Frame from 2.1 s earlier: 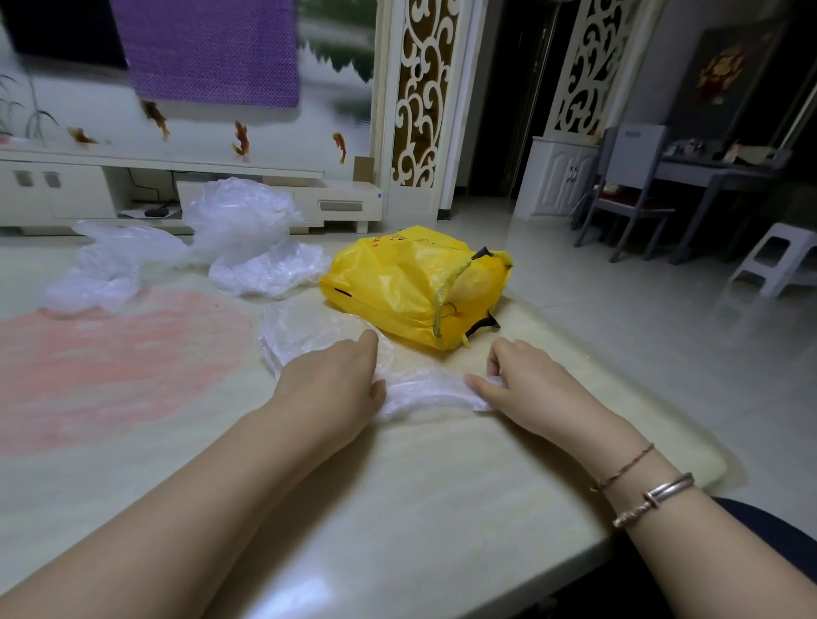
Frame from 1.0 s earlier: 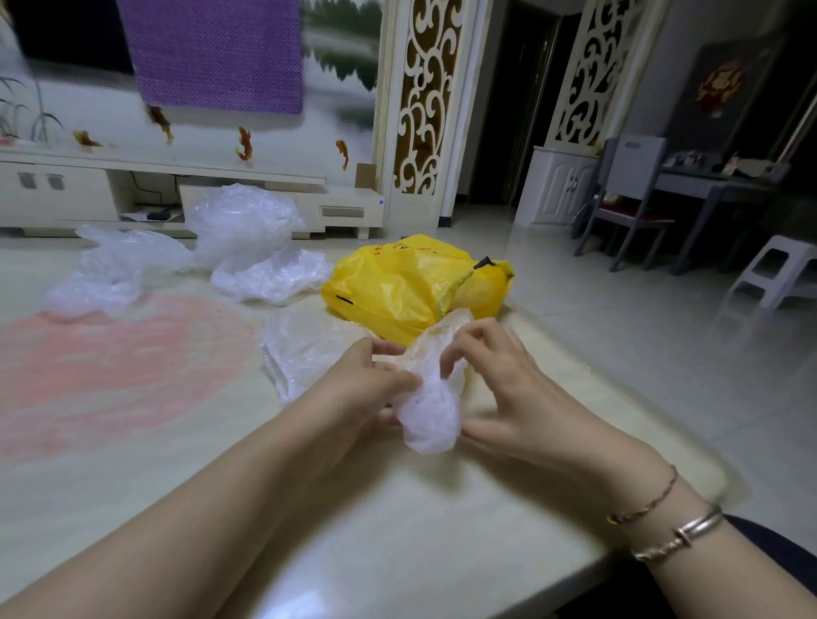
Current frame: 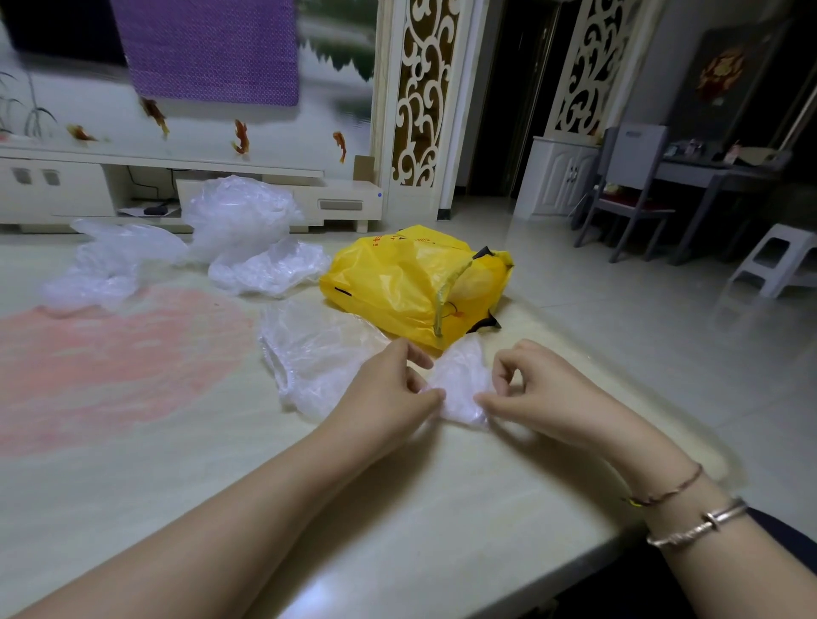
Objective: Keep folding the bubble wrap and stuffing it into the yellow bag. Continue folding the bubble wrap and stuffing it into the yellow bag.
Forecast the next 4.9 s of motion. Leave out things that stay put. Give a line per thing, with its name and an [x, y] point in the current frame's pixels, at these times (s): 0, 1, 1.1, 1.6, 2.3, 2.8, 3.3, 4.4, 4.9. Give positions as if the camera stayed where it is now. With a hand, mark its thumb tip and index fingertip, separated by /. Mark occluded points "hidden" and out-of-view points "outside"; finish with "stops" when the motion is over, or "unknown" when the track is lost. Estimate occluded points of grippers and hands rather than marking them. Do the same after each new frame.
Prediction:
clear plastic wrap cover: [460, 380] [451, 382] [448, 384] [483, 322] hidden hidden hidden hidden hidden
clear plastic wrap cover: [314, 354] [314, 354] [314, 354] [314, 354] [314, 354] [354, 358] [410, 344] [447, 379] [434, 351]
left hand: [441, 389]/[432, 365] [446, 386]/[434, 361] [427, 377]/[426, 359] [451, 341]/[462, 323] [399, 338]/[415, 315] [334, 337]/[334, 348] [414, 349]/[434, 339] [425, 309]/[424, 360] [372, 300]/[388, 310]
right hand: [478, 395]/[503, 395] [455, 379]/[467, 361] [454, 377]/[465, 357] [495, 327]/[495, 317] [447, 329]/[424, 314] [459, 369]/[420, 372] [425, 354]/[426, 334] [462, 312]/[469, 328] [468, 334]/[443, 335]

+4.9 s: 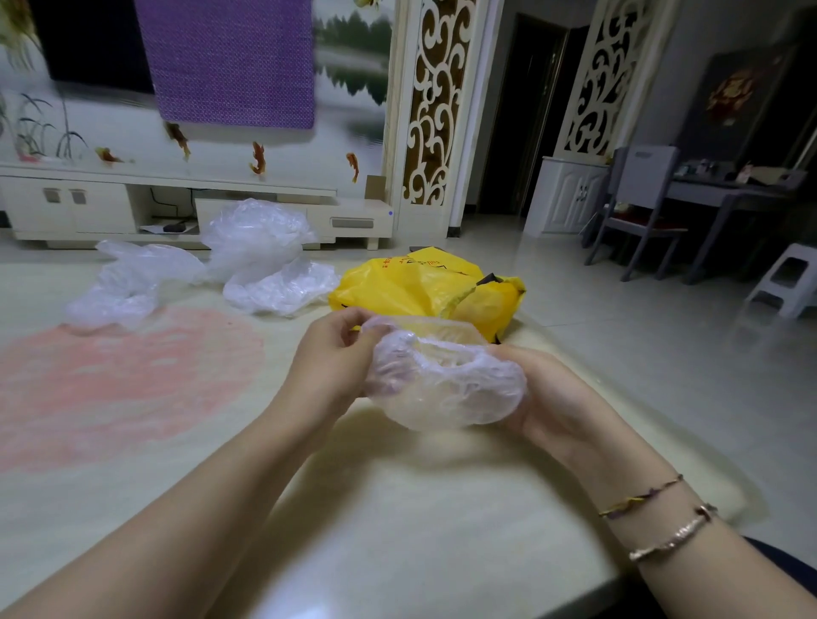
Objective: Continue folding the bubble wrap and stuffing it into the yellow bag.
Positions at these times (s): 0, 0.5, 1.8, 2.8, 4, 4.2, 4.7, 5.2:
clear plastic wrap cover: [442, 375] [447, 413] [450, 402] [435, 411] [437, 402] [442, 420] [454, 396] [441, 395]
left hand: [381, 324]/[397, 334] [404, 339]/[398, 321] [412, 424]/[404, 408] [411, 352]/[398, 357] [411, 395]/[402, 350] [429, 392]/[437, 373] [454, 397]/[426, 391] [425, 397]/[417, 373]
right hand: [476, 358]/[452, 359] [491, 353]/[487, 350] [503, 392]/[503, 411] [479, 385]/[495, 399] [465, 432]/[447, 421] [465, 445]/[449, 442] [461, 410]/[480, 418] [441, 423]/[437, 412]

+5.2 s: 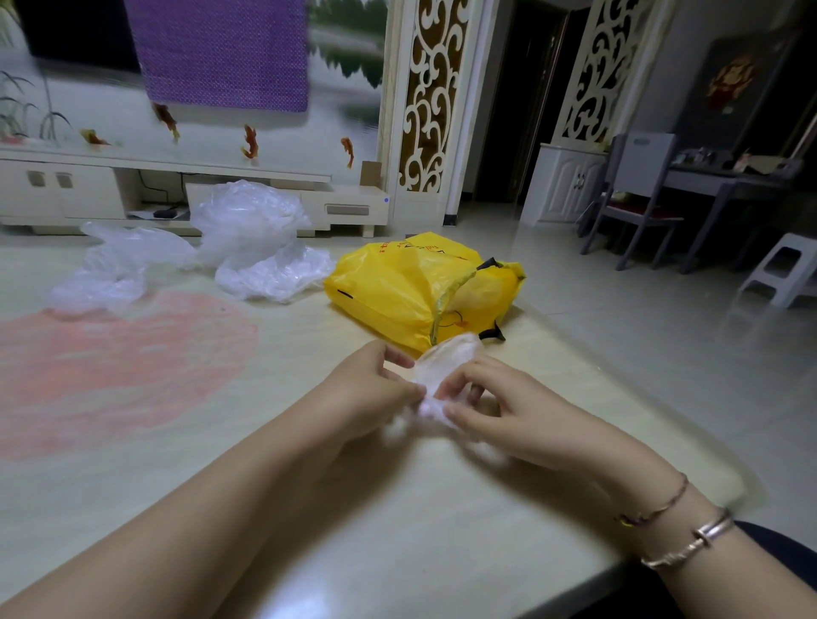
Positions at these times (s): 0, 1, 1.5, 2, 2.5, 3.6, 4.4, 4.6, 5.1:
clear plastic wrap cover: [440, 380] [435, 390] [458, 332] hidden hidden hidden hidden hidden hidden
clear plastic wrap cover: [278, 271] [278, 271] [278, 271] [278, 271] [278, 271] [343, 312] [413, 344] [437, 324] [443, 398]
left hand: [424, 382]/[416, 359] [415, 371]/[417, 377] [447, 346]/[455, 332] [416, 338]/[434, 340] [294, 306]/[308, 312] [322, 266]/[321, 264] [407, 310]/[396, 313] [388, 313]/[368, 312] [412, 325]/[416, 343]
right hand: [440, 409]/[436, 398] [449, 388]/[451, 360] [471, 324]/[454, 311] [448, 338]/[431, 339] [461, 319]/[428, 331] [386, 297]/[354, 275] [441, 309]/[429, 311] [494, 305]/[472, 301] [431, 305]/[434, 321]

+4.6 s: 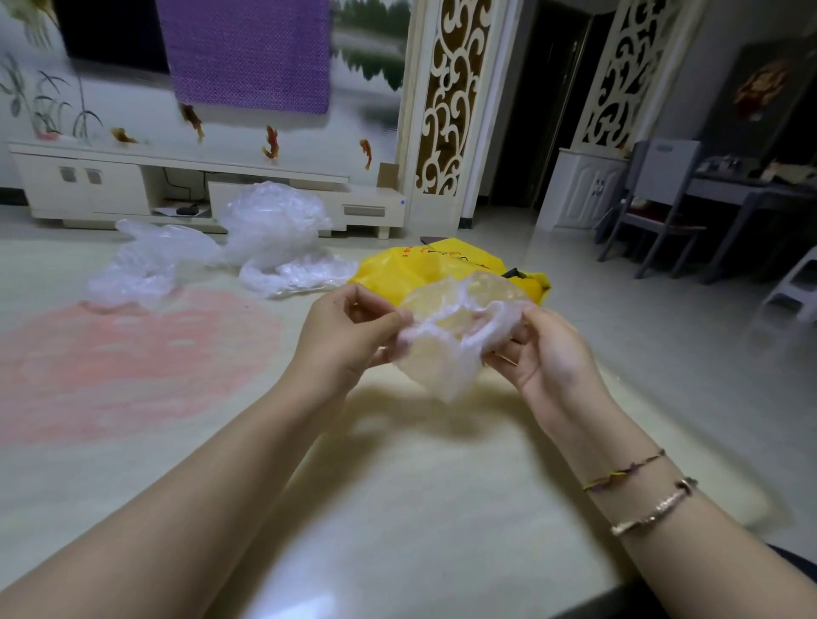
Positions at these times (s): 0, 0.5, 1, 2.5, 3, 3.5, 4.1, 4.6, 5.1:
clear plastic wrap cover: [457, 329] [462, 403] [432, 352] [440, 409] [444, 390] [442, 391] [430, 396] [445, 414] [432, 401]
left hand: [411, 317]/[392, 316] [436, 330]/[437, 348] [376, 288]/[361, 312] [408, 389]/[412, 383] [420, 409]/[405, 399] [393, 352]/[376, 379] [370, 365]/[369, 362] [481, 372]/[471, 372] [439, 362]/[425, 345]
right hand: [516, 312]/[493, 308] [453, 310]/[456, 326] [473, 330]/[470, 341] [454, 439]/[466, 408] [490, 383]/[485, 411] [486, 363]/[501, 393] [473, 368]/[493, 379] [489, 348]/[498, 375] [486, 411]/[485, 339]

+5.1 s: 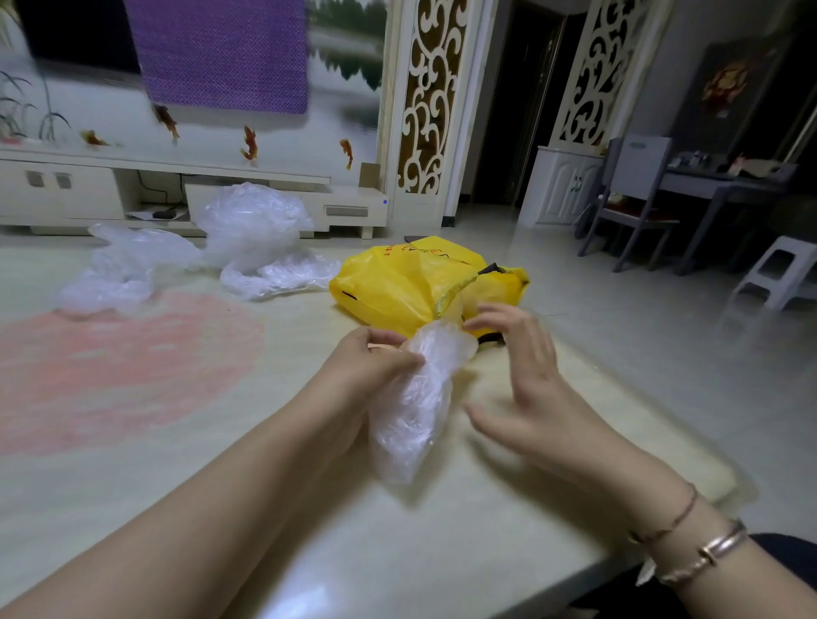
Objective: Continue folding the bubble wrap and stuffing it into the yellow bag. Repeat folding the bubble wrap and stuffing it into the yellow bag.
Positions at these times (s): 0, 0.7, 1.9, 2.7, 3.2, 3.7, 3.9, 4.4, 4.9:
clear plastic wrap cover: [416, 396] [446, 419] [449, 389] [449, 390] [440, 395] [453, 314] hidden hidden hidden
left hand: [421, 357]/[408, 341] [443, 388]/[449, 377] [427, 383]/[421, 367] [432, 376]/[423, 373] [418, 378]/[418, 375] [438, 321]/[445, 309] [426, 315]/[446, 311] [424, 334]/[445, 327] [308, 288]/[332, 289]
right hand: [467, 403]/[464, 333] [474, 450]/[464, 432] [449, 427]/[448, 401] [471, 375]/[478, 372] [467, 394]/[451, 394] [461, 316]/[451, 301] [438, 329]/[414, 324] [472, 343]/[447, 327] [432, 304]/[404, 319]

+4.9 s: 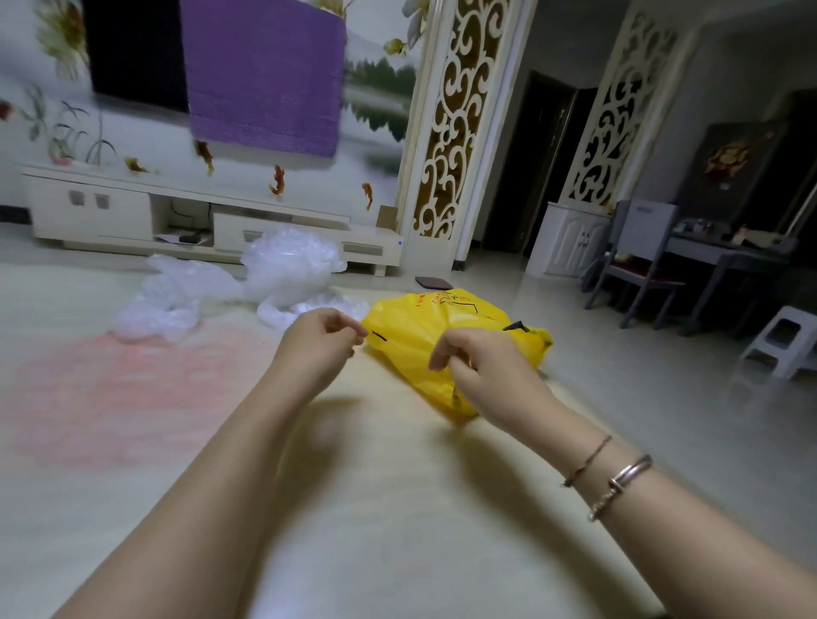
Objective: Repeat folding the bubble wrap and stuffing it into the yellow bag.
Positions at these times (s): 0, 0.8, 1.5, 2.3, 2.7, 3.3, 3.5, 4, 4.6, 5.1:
clear plastic wrap cover: [319, 306] [291, 309] [452, 369] [472, 383] [459, 418] [444, 419] [443, 448] [458, 453] [447, 423] [433, 437]
left hand: [343, 331]/[365, 334] [235, 338]/[255, 329] [455, 369]/[455, 365] [411, 358]/[418, 374] [431, 361]/[434, 361] [399, 377]/[377, 400] [404, 389]/[354, 382] [444, 481]/[428, 441] [393, 400]/[392, 426] [385, 423]/[377, 397]
right hand: [457, 356]/[430, 367] [321, 309]/[315, 328] [469, 361]/[466, 348] [511, 344]/[507, 353] [478, 352]/[475, 381] [480, 383]/[487, 399] [477, 391]/[491, 397] [504, 490]/[473, 440] [493, 408]/[504, 435] [485, 430]/[501, 433]

